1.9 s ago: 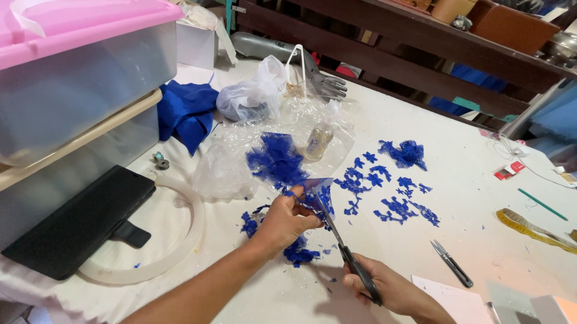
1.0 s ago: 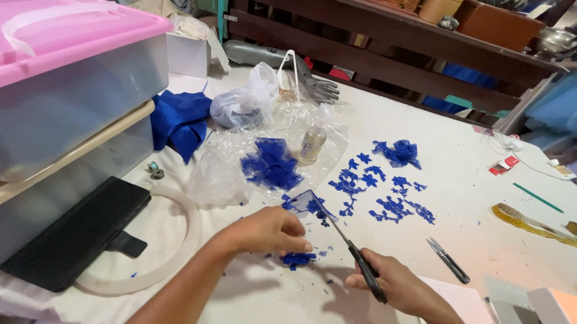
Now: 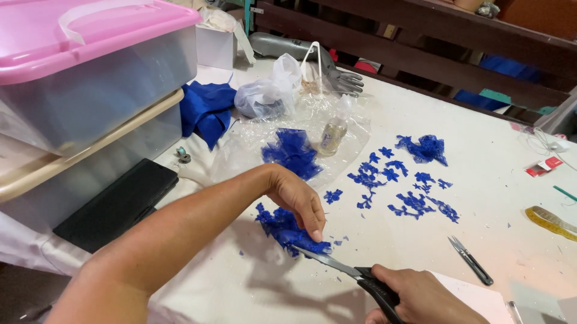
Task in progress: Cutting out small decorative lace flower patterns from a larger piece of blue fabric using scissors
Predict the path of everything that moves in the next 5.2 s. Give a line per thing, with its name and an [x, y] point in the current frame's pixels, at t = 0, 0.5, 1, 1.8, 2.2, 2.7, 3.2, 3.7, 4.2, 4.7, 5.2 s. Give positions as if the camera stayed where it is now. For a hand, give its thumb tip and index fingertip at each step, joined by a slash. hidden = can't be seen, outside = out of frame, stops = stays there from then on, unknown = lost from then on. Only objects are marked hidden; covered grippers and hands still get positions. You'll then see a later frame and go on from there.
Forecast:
black-handled scissors: [359, 274] [365, 258] [388, 260] [370, 240] [360, 240] [353, 238] [353, 237] [354, 239] [355, 245] stops
blue lace fabric piece: [298, 237] [307, 221] [310, 216] [312, 211] [316, 220] [319, 225] [320, 226] [318, 226] [317, 225] [315, 231] [315, 232]
left hand: [317, 238]/[314, 240] [309, 213]/[319, 202] [320, 205]/[313, 197] [322, 198]/[321, 192] [327, 206]/[328, 202] [331, 209]/[329, 206] [332, 211]/[330, 209] [332, 212]/[331, 210] [328, 211]/[330, 213] [329, 217]/[329, 218] [328, 218]/[329, 218]
right hand: [365, 320]/[382, 300] [367, 302]/[382, 284] [393, 298]/[415, 291] [358, 271]/[382, 266] [347, 269]/[365, 263] [346, 267]/[361, 273] [347, 265]/[361, 274] [350, 266]/[359, 272] [353, 271]/[356, 274] [349, 275]/[361, 276] [346, 276]/[364, 276]

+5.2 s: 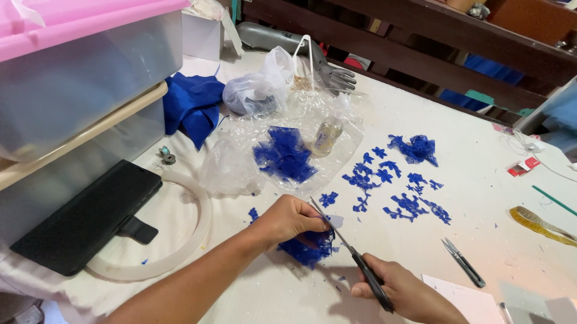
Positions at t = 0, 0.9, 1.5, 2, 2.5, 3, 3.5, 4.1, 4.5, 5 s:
black-handled scissors: [352, 253] [353, 254] [352, 248] [352, 247] [353, 247] [353, 247] [352, 247] [367, 228] [370, 210] [382, 207]
blue lace fabric piece: [315, 241] [317, 240] [322, 234] [325, 232] [326, 232] [326, 232] [323, 231] [313, 276] [315, 257] [322, 239]
left hand: [329, 227]/[329, 226] [329, 224]/[329, 226] [331, 220]/[330, 219] [334, 220]/[333, 219] [335, 218]/[333, 215] [334, 218]/[332, 215] [330, 217]/[327, 217] [337, 271]/[333, 261] [300, 273]/[301, 266] [314, 220]/[329, 218]
right hand: [347, 286]/[364, 285] [350, 286]/[359, 284] [347, 279]/[356, 282] [346, 276]/[357, 283] [346, 274]/[353, 279] [348, 272]/[352, 277] [347, 271]/[353, 278] [343, 269]/[353, 257] [343, 250]/[354, 242] [347, 237]/[360, 234]

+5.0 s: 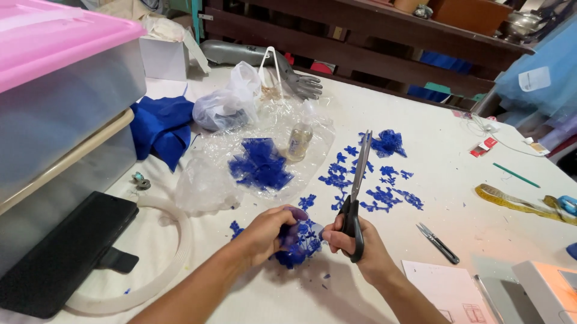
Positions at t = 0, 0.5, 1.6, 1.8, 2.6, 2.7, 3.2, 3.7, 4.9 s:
black-handled scissors: [352, 202] [350, 202] [317, 232] [316, 231] [317, 231] [316, 231] [327, 232] [325, 243] [325, 241]
blue lace fabric piece: [301, 241] [298, 236] [284, 213] [283, 212] [284, 212] [284, 212] [285, 213] [280, 225] [281, 225]
left hand: [291, 224]/[306, 219] [314, 229]/[308, 227] [297, 203]/[293, 199] [296, 204]/[294, 201] [296, 204]/[294, 200] [297, 204]/[295, 199] [298, 210]/[300, 204] [297, 222]/[297, 221] [294, 222]/[296, 220]
right hand: [324, 235]/[335, 230] [321, 229]/[331, 231] [314, 258]/[317, 263] [313, 256]/[319, 267] [312, 254]/[319, 266] [312, 254]/[320, 269] [328, 259]/[331, 265] [328, 270]/[337, 271] [328, 265]/[334, 269]

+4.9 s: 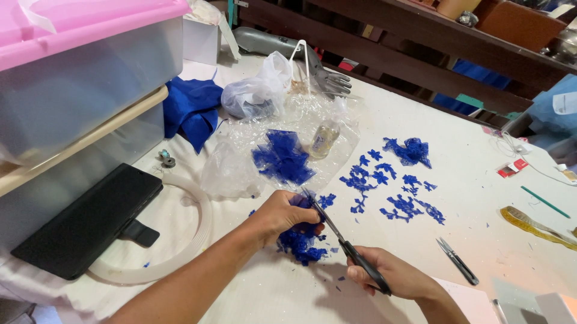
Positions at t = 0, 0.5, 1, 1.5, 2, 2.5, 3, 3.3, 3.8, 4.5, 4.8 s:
black-handled scissors: [345, 244] [352, 239] [374, 218] [393, 207] [403, 210] [389, 224] [377, 259] [376, 258] [370, 260] [358, 257] [357, 257]
blue lace fabric piece: [305, 221] [307, 221] [320, 240] [344, 237] [347, 228] [321, 213] [313, 197] [314, 197] [316, 201] [319, 206] [319, 207]
left hand: [319, 220]/[321, 218] [323, 222]/[320, 221] [330, 258]/[322, 248] [332, 210]/[310, 181] [348, 249]/[339, 251] [329, 215]/[329, 214] [318, 198]/[316, 192] [319, 199]/[317, 194] [321, 207]/[323, 204] [323, 214]/[327, 204] [322, 214]/[326, 206]
right hand: [346, 269]/[351, 273] [361, 271]/[356, 270] [344, 254]/[354, 244] [357, 234]/[373, 234] [359, 234]/[375, 232] [389, 249]/[379, 259] [380, 285]/[383, 293] [381, 283]/[384, 291] [373, 283]/[379, 292] [359, 284]/[365, 288] [357, 282]/[364, 289]

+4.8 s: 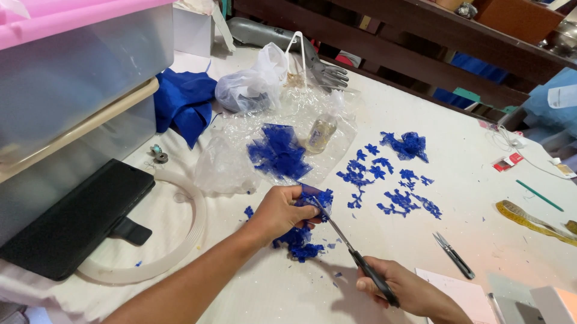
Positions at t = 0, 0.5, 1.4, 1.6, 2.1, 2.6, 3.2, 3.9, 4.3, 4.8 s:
blue lace fabric piece: [315, 202] [315, 202] [310, 200] [310, 200] [310, 201] [310, 202] [310, 206] [307, 207] [305, 202] [304, 196]
left hand: [318, 210]/[322, 202] [318, 210]/[323, 197] [307, 209]/[316, 201] [308, 209]/[315, 201] [308, 211]/[313, 207] [307, 212]/[311, 209] [307, 216]/[307, 216] [313, 207]/[313, 203] [312, 207]/[306, 192] [310, 194]/[298, 182]
right hand: [354, 278]/[360, 285] [356, 281]/[363, 286] [371, 288]/[377, 289] [370, 287]/[378, 288] [369, 286]/[380, 289] [370, 289]/[381, 290] [371, 291]/[382, 291] [369, 290]/[387, 289] [371, 286]/[387, 285] [354, 272]/[364, 276]

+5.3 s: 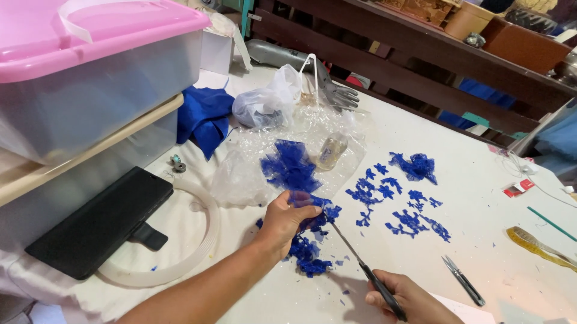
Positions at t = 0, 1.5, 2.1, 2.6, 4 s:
black-handled scissors: [363, 265] [364, 267] [385, 289] [373, 294] [374, 293]
blue lace fabric piece: [313, 211] [312, 211] [318, 232] [316, 243] [315, 243]
left hand: [320, 210]/[309, 198] [319, 210]/[309, 198] [322, 240]/[324, 228] [318, 255]/[323, 240] [316, 253]/[321, 239]
right hand: [358, 290]/[363, 293] [361, 290]/[369, 297] outside/[405, 322] outside outside/[406, 322]

